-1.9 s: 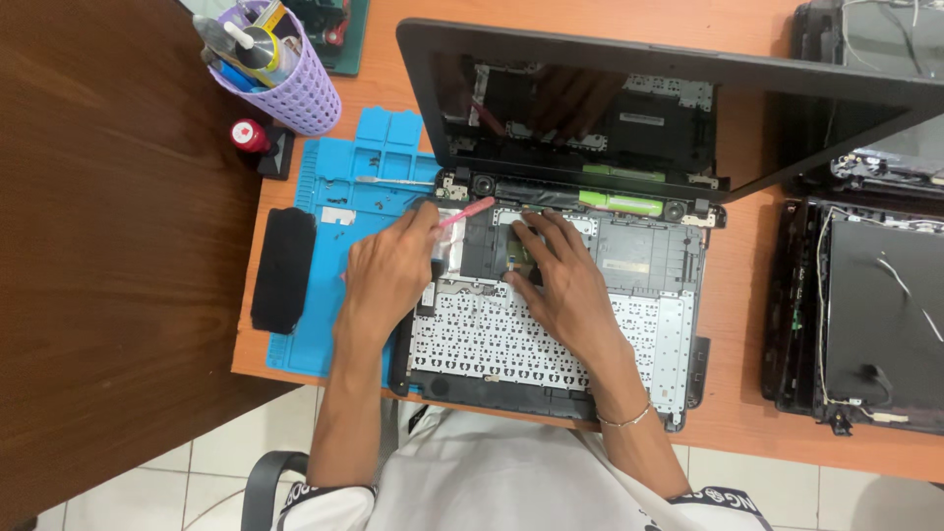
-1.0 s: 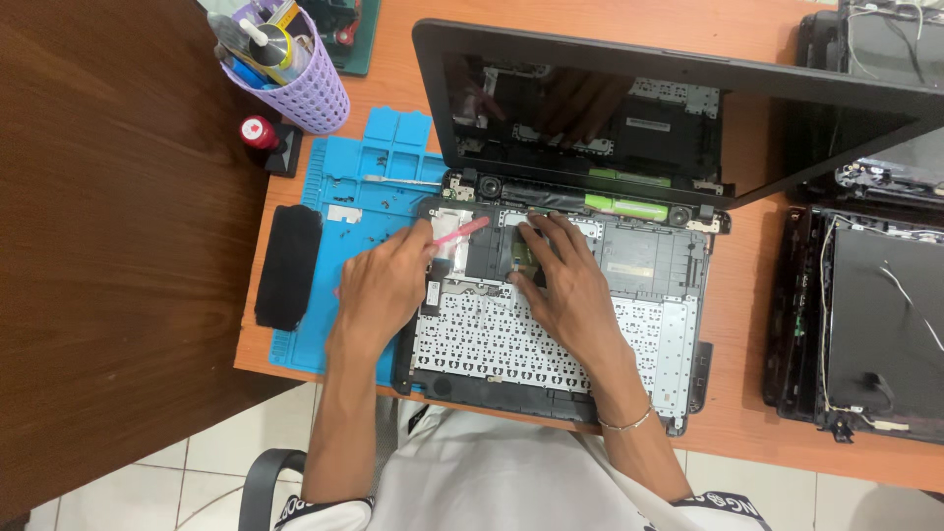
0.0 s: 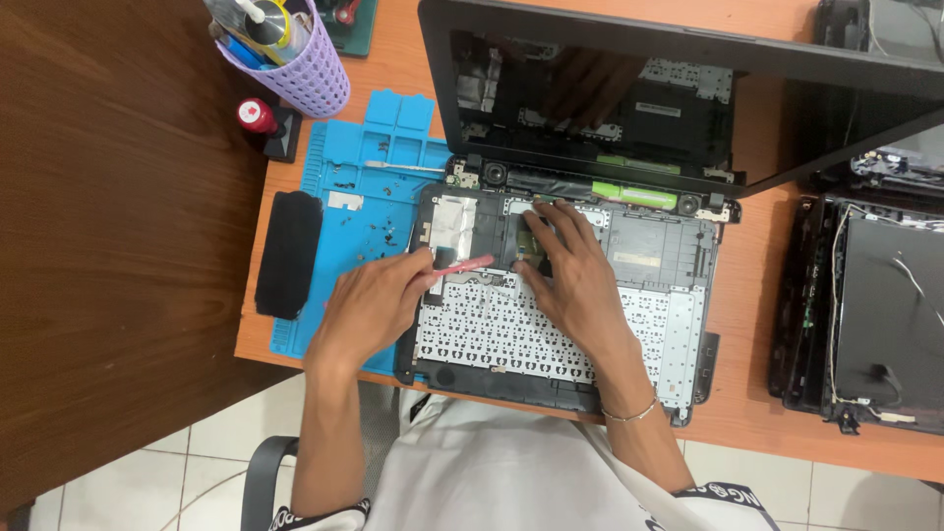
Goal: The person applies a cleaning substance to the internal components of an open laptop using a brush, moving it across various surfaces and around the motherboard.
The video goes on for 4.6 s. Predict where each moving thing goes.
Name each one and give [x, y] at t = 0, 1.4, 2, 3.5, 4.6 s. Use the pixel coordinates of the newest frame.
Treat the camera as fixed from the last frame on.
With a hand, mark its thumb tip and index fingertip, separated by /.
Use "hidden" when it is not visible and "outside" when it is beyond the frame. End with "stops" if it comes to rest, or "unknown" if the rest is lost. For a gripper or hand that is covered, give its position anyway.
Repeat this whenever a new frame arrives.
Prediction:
pink toothbrush: [435, 274] [413, 283] [436, 298] [402, 259] [404, 245]
left hand: [432, 272]/[419, 277] [409, 282]/[400, 287] [435, 301]/[428, 304] [399, 257]/[394, 261] [400, 253]/[395, 257]
right hand: [516, 269]/[528, 215] [517, 267]/[528, 211] [512, 269]/[528, 212] [502, 264]/[509, 208] [504, 268]/[513, 211]

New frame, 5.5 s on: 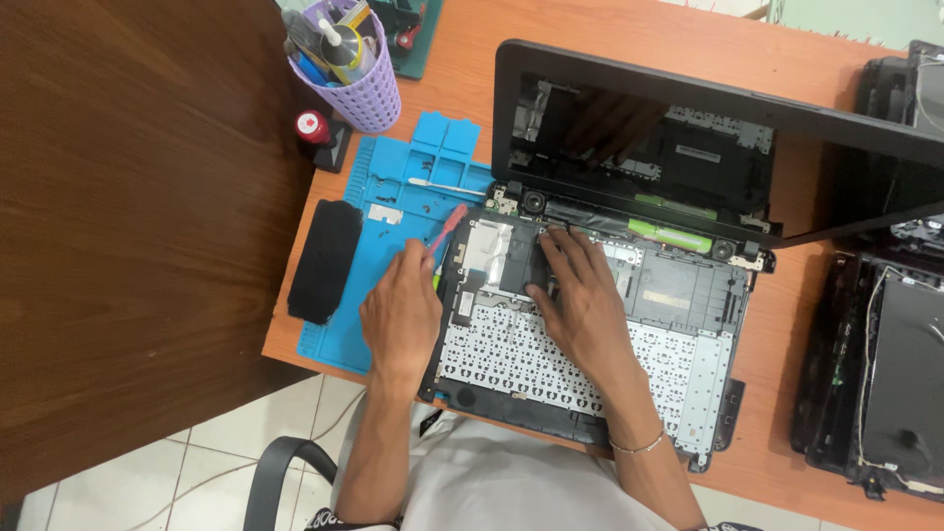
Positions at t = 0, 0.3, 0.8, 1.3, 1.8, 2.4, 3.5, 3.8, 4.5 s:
pink toothbrush: [431, 251] [432, 248] [439, 246] [437, 246] [436, 250] [431, 254] [436, 242] [431, 226] [439, 208]
left hand: [428, 257]/[420, 264] [430, 257]/[422, 264] [435, 255]/[428, 262] [433, 249]/[425, 256] [435, 246]/[424, 253] [430, 255]/[419, 266] [436, 242]/[428, 240] [427, 224]/[430, 226] [427, 217]/[431, 213]

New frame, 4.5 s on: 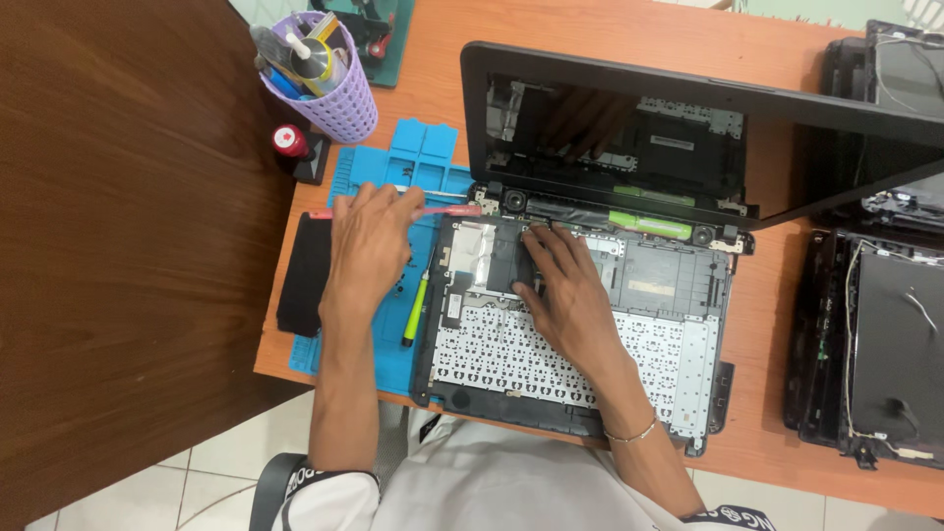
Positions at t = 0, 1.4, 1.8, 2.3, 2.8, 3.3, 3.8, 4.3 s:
pink toothbrush: [419, 212] [472, 236] [482, 239] [486, 233] [505, 231] [512, 226] [541, 232] [550, 231]
left hand: [408, 222]/[412, 218] [460, 239]/[465, 231] [474, 241]/[479, 235] [471, 239]/[483, 221] [497, 232]/[503, 228] [492, 238]/[509, 219] [518, 236]/[539, 224] [528, 232]/[550, 222]
right hand: [517, 289]/[527, 234] [522, 291]/[537, 248] [532, 299]/[549, 258] [549, 311]/[569, 267] [554, 317]/[573, 272] [591, 340]/[600, 295] [595, 344]/[605, 299] [597, 346]/[610, 300]

